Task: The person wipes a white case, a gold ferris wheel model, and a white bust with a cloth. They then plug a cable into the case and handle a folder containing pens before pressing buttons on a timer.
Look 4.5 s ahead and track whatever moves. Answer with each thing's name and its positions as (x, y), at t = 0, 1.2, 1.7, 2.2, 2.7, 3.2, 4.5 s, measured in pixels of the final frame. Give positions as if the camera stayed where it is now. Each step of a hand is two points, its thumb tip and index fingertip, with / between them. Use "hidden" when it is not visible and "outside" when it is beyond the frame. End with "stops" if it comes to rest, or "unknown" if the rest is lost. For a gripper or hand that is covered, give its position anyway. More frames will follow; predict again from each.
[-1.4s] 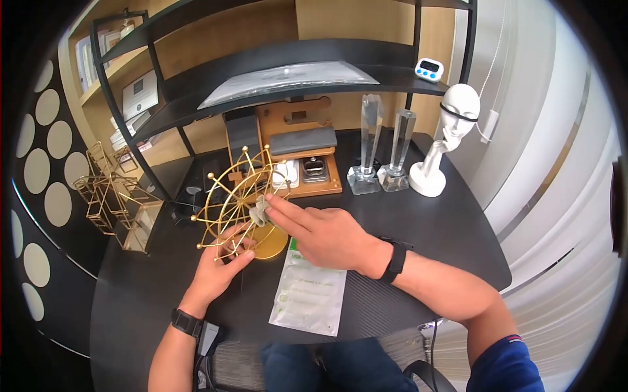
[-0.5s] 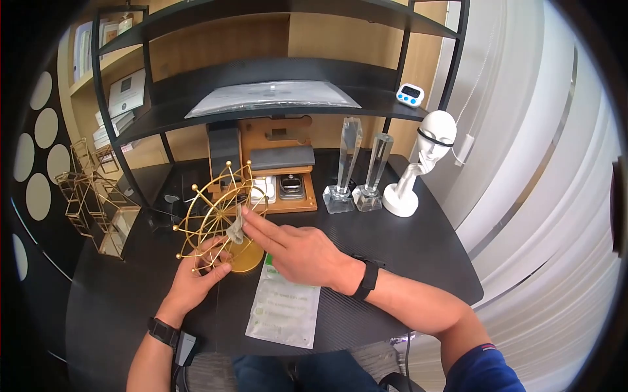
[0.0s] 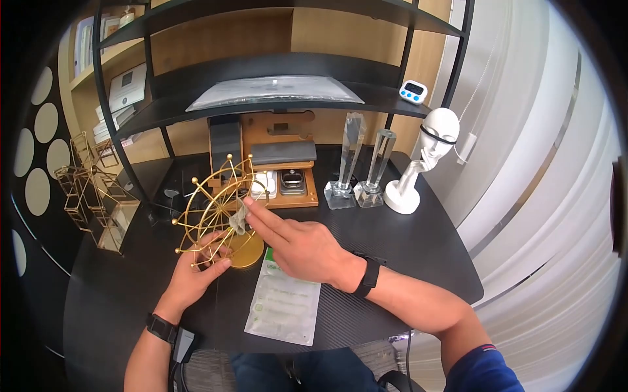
small beige wiping cloth: (238, 219) (239, 228) (238, 229) (237, 230) (236, 234) (234, 213) (278, 197)
left hand: (230, 263)/(224, 233) (230, 263)/(225, 234) (230, 262)/(224, 232) (230, 262)/(224, 234) (230, 262)/(224, 232) (229, 266)/(223, 238) (234, 253)/(232, 249)
right hand: (285, 246)/(254, 214) (280, 250)/(247, 222) (280, 251)/(248, 225) (281, 253)/(249, 227) (279, 254)/(247, 231) (262, 245)/(229, 215) (304, 214)/(285, 185)

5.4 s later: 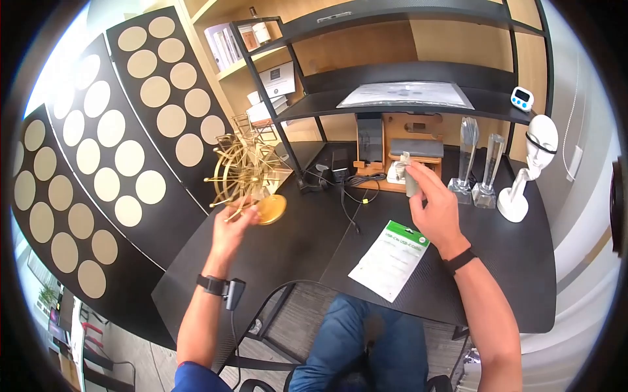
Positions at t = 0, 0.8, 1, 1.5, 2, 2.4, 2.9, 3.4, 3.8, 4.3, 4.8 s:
gold ferris wheel model with round base: (245, 176) (218, 209) (218, 207) (209, 217) stops
small beige wiping cloth: (406, 171) (399, 176) (398, 177) (398, 176) (400, 178) (401, 208) (402, 213) (400, 212) stops
black USB cable with yellow tag: (351, 208) (351, 208) (351, 208) (351, 208) (351, 208) (351, 208) (360, 193) (354, 192) (353, 195) (353, 195) (357, 203)
left hand: (253, 207)/(251, 199) (226, 229)/(223, 225) (223, 230)/(221, 225) (210, 239)/(213, 234) (209, 241)/(211, 243) (342, 232)/(346, 212) (344, 211)/(346, 206) (344, 188)/(347, 192) (351, 199)/(355, 205) (352, 202)/(357, 207) (356, 214)/(358, 209)
right hand: (420, 192)/(412, 168) (416, 196)/(408, 176) (416, 196)/(407, 175) (416, 196)/(408, 177) (416, 197)/(409, 180) (411, 211)/(412, 213) (413, 217)/(413, 218) (411, 217)/(411, 217) stops

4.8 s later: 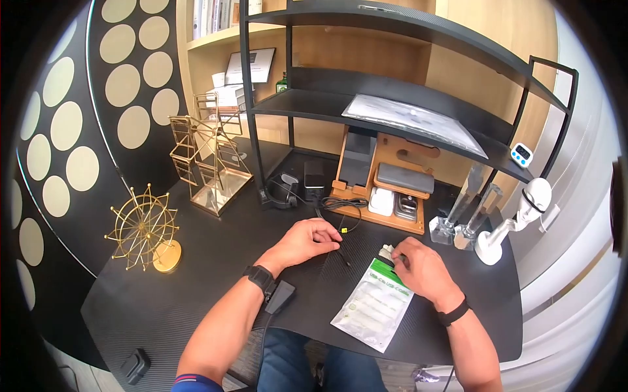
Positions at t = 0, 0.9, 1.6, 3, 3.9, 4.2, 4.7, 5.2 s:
left hand: (336, 247)/(338, 241) (342, 242)/(338, 245) (340, 230)/(335, 242) (336, 234)/(338, 226) (334, 225)/(338, 234) (333, 222)/(337, 237) (334, 227)/(338, 234) (337, 232)/(341, 232)

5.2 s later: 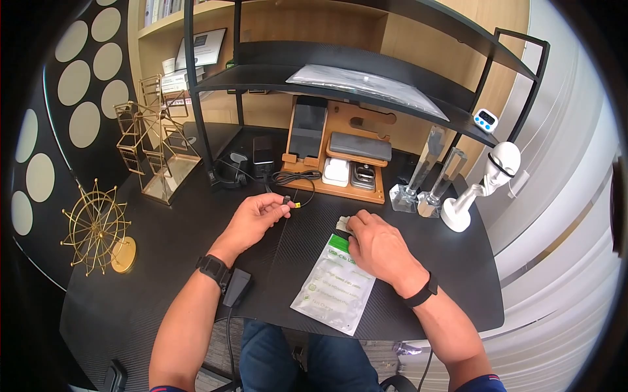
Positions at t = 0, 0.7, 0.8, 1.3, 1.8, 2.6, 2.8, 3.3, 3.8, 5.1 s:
small beige wiping cloth: (342, 223) (343, 224) (343, 224) (369, 215) (363, 195) (343, 218) (390, 233) hidden hidden hidden
white earbuds case: (336, 171) (336, 171) (336, 171) (336, 171) (336, 171) (336, 171) (336, 171) (336, 171) (333, 172) (321, 183)
right hand: (355, 240)/(354, 228) (355, 240)/(354, 228) (355, 240)/(354, 228) (374, 224)/(378, 219) (379, 203)/(385, 198) (373, 223)/(371, 218) (411, 231)/(413, 224) (345, 190)/(346, 165) (333, 183)/(337, 165) (332, 180)/(320, 184)

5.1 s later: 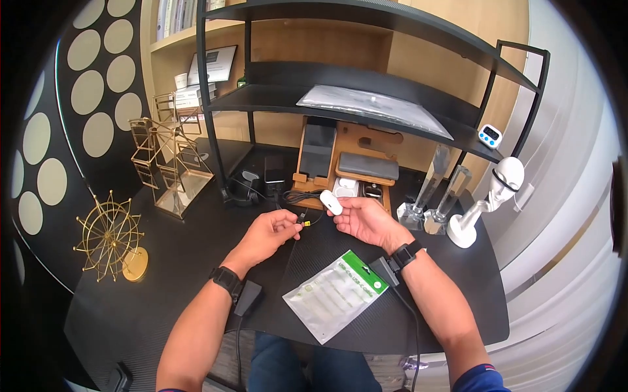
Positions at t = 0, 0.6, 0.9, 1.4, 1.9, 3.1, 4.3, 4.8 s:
white earbuds case: (331, 202) (314, 214) (317, 213) (314, 215) (315, 216) (306, 217) (310, 212) (314, 213)
right hand: (341, 199)/(330, 203) (324, 215)/(318, 215) (325, 214)/(319, 214) (323, 216)/(317, 215) (323, 218)/(316, 215) (313, 224)/(304, 210) (315, 217)/(309, 207) (320, 213)/(316, 216)

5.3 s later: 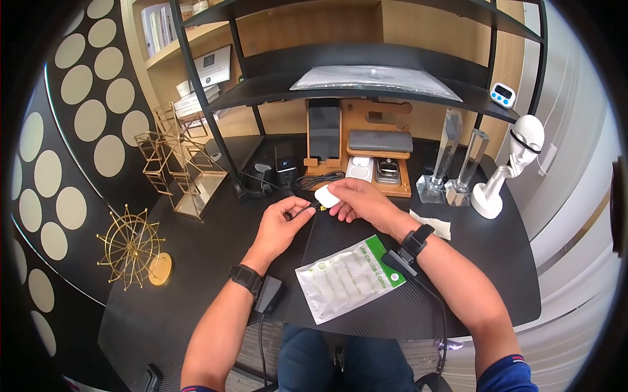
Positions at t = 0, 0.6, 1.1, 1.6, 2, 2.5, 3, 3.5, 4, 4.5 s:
white earbuds case: (328, 196) (324, 204) (327, 201) (320, 210) (320, 209) (320, 208) (327, 206) stops
left hand: (313, 213)/(311, 209) (305, 204)/(307, 207) (310, 207)/(311, 208) (304, 202)/(307, 201) (304, 202)/(306, 203) (304, 202)/(306, 204) (311, 213)/(311, 206) (318, 223)/(315, 215) stops
right hand: (331, 188)/(329, 195) (329, 191)/(330, 212) (331, 190)/(329, 198) (326, 195)/(329, 225) (329, 191)/(329, 225) (329, 192)/(330, 224) (330, 201)/(328, 204) stops

